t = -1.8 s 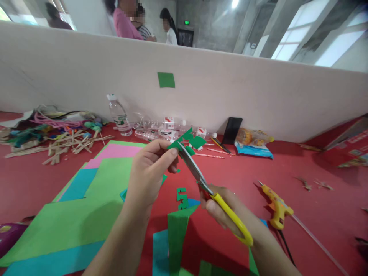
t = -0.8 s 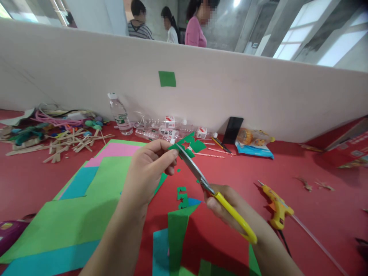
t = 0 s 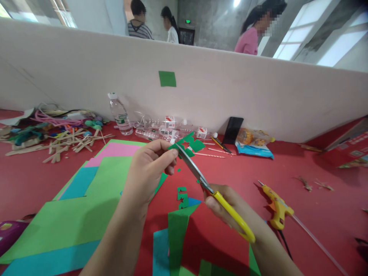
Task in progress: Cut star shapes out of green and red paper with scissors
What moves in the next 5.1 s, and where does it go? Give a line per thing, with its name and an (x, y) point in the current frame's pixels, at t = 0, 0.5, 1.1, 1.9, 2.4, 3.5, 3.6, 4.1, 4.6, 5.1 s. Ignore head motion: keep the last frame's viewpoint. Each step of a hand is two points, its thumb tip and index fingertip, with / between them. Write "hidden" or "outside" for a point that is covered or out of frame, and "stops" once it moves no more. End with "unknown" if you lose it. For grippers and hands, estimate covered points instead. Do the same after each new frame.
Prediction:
small green paper piece with cutouts: (188, 144) (187, 140) (185, 138) (185, 137) (185, 138) (183, 138) (183, 139) (189, 147) (190, 145) (186, 151)
left hand: (178, 151)/(175, 155) (174, 151)/(175, 160) (179, 150)/(177, 163) (178, 151)/(176, 163) (177, 151)/(176, 161) (178, 149)/(173, 154) (177, 150)/(173, 154) (182, 158)/(177, 160) (183, 151)/(181, 157) (178, 150)/(175, 155)

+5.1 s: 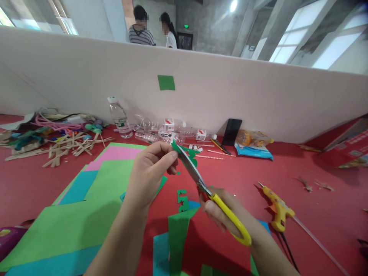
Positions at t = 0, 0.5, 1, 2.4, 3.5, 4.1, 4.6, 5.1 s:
right hand: (202, 201)/(212, 213) (208, 201)/(218, 213) (209, 200)/(218, 212) (207, 199)/(218, 208) (204, 201)/(217, 211) (202, 201)/(209, 215) stops

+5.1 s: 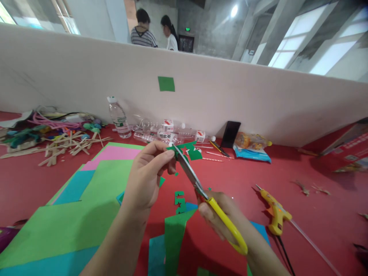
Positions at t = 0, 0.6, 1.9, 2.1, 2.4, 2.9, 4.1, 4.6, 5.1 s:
yellow and red handled scissors: (207, 199) (205, 194) (216, 178) (217, 181) (229, 175) (234, 174) (211, 196) stops
small green paper piece with cutouts: (186, 151) (185, 151) hidden hidden hidden hidden (174, 183) stops
tiny green paper star: hidden hidden (200, 188) (203, 193) (208, 188) (210, 183) (184, 157) stops
left hand: (175, 152)/(171, 156) (177, 150)/(170, 155) (198, 194)/(197, 199) (199, 199)/(202, 205) (207, 193)/(205, 196) (211, 186)/(208, 190) (183, 162)/(179, 168) stops
right hand: (196, 201)/(210, 217) (195, 196)/(205, 214) (199, 186)/(206, 193) (202, 196)/(207, 199) (209, 183)/(213, 189) (213, 178)/(216, 188) (203, 208)/(211, 211) (202, 205)/(211, 211) (202, 204)/(213, 210)

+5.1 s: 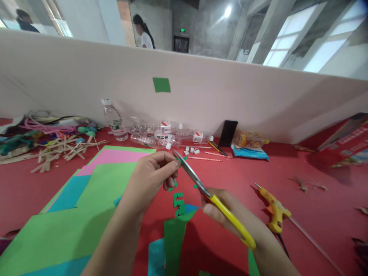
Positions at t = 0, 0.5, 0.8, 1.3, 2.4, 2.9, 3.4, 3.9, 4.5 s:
yellow and red handled scissors: (210, 198) (209, 197) (209, 198) (208, 198) (208, 196) (209, 197) (209, 197) (210, 199) (202, 195)
tiny green paper star: (182, 160) (182, 159) (182, 160) (181, 160) (181, 160) (181, 160) (181, 161) (180, 160) (171, 159)
left hand: (182, 164)/(177, 171) (181, 163)/(177, 169) (180, 162)/(176, 169) (180, 162)/(176, 170) (182, 163)/(178, 169) (181, 163)/(177, 171) (180, 164)/(176, 171) (179, 163)/(176, 169) (172, 160)/(169, 164)
right hand: (201, 207)/(213, 212) (198, 205)/(210, 211) (199, 206)/(210, 213) (199, 206)/(211, 212) (200, 204)/(210, 211) (200, 203)/(209, 215) (199, 202)/(210, 214) (202, 201)/(213, 212) (193, 195)/(203, 212)

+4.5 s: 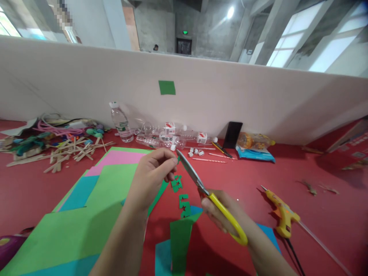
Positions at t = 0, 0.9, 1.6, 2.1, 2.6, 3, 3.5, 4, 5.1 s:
yellow and red handled scissors: (209, 195) (231, 172) (236, 168) (233, 170) (239, 170) (236, 170) (233, 172) hidden (216, 190)
notched green paper scrap: (184, 205) (184, 205) (184, 205) (189, 204) (183, 196) (178, 189) stops
tiny green paper star: (178, 159) (211, 183) (201, 188) stops
red paper sheet: (219, 249) (219, 249) (219, 249) (219, 249) (219, 249) (222, 247) (222, 245) (206, 225) (180, 131)
left hand: (179, 160)/(176, 164) (213, 186)/(209, 189) (198, 186)/(196, 191) (191, 209)/(190, 197) unknown
right hand: (200, 195)/(210, 212) (214, 182)/(218, 189) (220, 175)/(226, 182) (217, 179)/(227, 188) (221, 178)/(229, 186) (217, 179)/(225, 187) (216, 179)/(224, 189) unknown

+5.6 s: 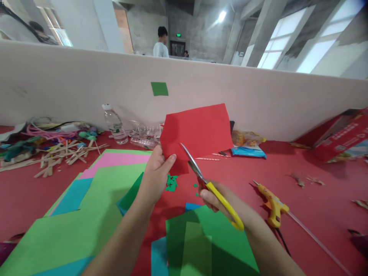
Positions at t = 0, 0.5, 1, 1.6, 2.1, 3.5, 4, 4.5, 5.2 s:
yellow and red handled scissors: (207, 184) (205, 184) (204, 184) (203, 186) (203, 186) (220, 168) (229, 164) (226, 168) (231, 166)
red paper sheet: (196, 134) (195, 133) (200, 140) (204, 149) (208, 160) (212, 158) (178, 163) (173, 171) (173, 171)
red paper strip: hidden hidden hidden hidden (175, 186) (200, 171) (208, 169) (200, 190) (199, 191)
left hand: (179, 153)/(177, 142) (180, 153)/(177, 144) (183, 158)/(181, 143) (183, 155)/(184, 150) (183, 160)/(186, 157) (194, 159)/(193, 165) (177, 165)/(175, 164) (207, 190)/(207, 191) (203, 184)/(203, 177)
right hand: (199, 190)/(206, 201) (196, 190)/(206, 203) (194, 186)/(205, 202) (192, 189)/(204, 204) (191, 188)/(204, 205) (203, 175)/(216, 184) (210, 174)/(223, 182) (207, 175)/(213, 184) (210, 174)/(218, 183)

